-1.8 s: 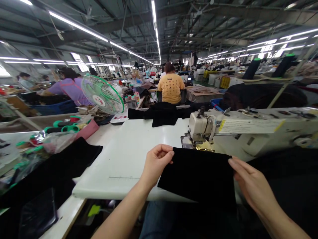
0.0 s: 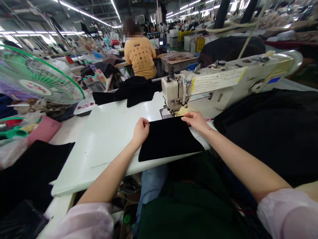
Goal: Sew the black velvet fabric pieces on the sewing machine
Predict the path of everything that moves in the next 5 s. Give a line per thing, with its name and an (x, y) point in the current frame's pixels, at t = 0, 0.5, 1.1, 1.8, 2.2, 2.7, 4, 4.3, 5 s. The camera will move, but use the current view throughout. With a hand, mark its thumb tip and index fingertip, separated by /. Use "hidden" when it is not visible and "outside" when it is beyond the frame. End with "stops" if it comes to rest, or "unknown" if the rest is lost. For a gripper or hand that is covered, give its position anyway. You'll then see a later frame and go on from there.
black velvet fabric piece: (169, 139) (164, 136) (161, 149) (162, 140) (163, 141) (159, 125) (144, 110) (122, 100) (117, 108)
black velvet fabric piece: hidden hidden hidden hidden hidden hidden (255, 124) (270, 138) (257, 162)
left hand: (148, 125)/(148, 124) (145, 118)/(141, 117) (167, 122)/(169, 121) (170, 117)/(169, 115) (172, 123)/(172, 120) (177, 144)/(182, 141) (159, 123)/(160, 116) (136, 108)/(135, 109) (220, 137)/(243, 124)
right hand: (181, 119)/(183, 118) (184, 121)/(184, 120) (185, 156)/(183, 158) (189, 149)/(183, 150) (190, 151)/(183, 150) (186, 143)/(179, 140) (254, 141)/(257, 143) (256, 139)/(259, 140) (272, 132)/(266, 139)

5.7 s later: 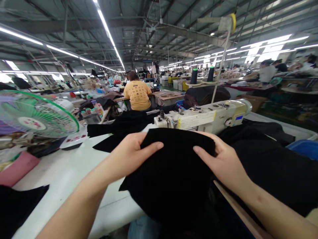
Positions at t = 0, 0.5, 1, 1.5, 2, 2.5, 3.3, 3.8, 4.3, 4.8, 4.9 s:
black velvet fabric piece: (171, 173) (139, 147) (143, 188) (136, 181) (154, 184) (165, 179) (163, 176) (169, 176) (150, 175) (158, 191) (158, 192)
right hand: (193, 149)/(192, 136) (194, 138)/(179, 132) (177, 194)/(172, 197) (153, 161)/(153, 161) (175, 165)/(177, 162) (188, 160)/(188, 156) (188, 155)/(189, 153) (189, 152)/(192, 151) (185, 169)/(185, 165) (187, 189)/(181, 191) (189, 189)/(182, 191)

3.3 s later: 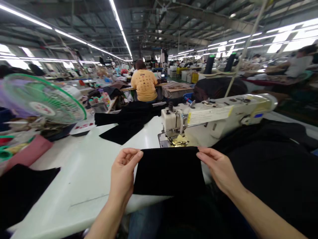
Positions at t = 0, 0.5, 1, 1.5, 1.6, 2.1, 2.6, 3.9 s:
black velvet fabric piece: (169, 173) (176, 174) (156, 171) (162, 186) (162, 186) (161, 175) (158, 162) (152, 138)
left hand: (145, 152)/(138, 153) (147, 156)/(138, 159) (147, 141)/(140, 138) (168, 148)/(167, 148) (167, 148)/(167, 148) (170, 143)/(169, 141) (180, 175)/(183, 174) (169, 150)/(167, 140)
right hand: (198, 153)/(199, 151) (201, 150)/(203, 149) (194, 169)/(195, 164) (194, 188)/(187, 188) (196, 187)/(188, 189) (190, 185)/(184, 186) (194, 188)/(184, 184) (184, 166)/(178, 162)

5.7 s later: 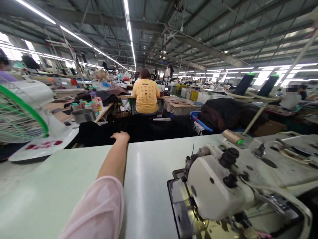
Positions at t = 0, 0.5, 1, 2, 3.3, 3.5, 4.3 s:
pile of black velvet pieces: (122, 129) (124, 130) (133, 128) (127, 148) stops
left hand: (131, 137)/(128, 135) (146, 134)/(142, 124) (156, 132)/(152, 135) outside unknown

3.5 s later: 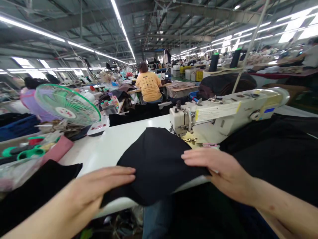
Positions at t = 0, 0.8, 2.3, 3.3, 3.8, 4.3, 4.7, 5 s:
black velvet fabric piece: (155, 165) (161, 158) (185, 162) (187, 159) (183, 157) (162, 172) (169, 181) (172, 180)
right hand: (202, 166)/(186, 167) (173, 145)/(173, 148) (208, 145)/(207, 141) (211, 143)/(211, 140) (210, 140)/(210, 139) (204, 174)/(206, 169) (199, 183)/(193, 184) (201, 180)/(196, 183)

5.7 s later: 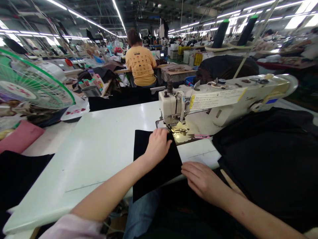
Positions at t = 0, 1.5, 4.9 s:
black velvet fabric piece: (156, 167) (146, 125) (133, 110)
black velvet fabric piece: hidden (276, 159) (151, 186)
left hand: (170, 143)/(171, 140) (166, 140)/(165, 131) outside
right hand: (189, 177)/(178, 174) (182, 151)/(174, 147) (215, 220)/(177, 220)

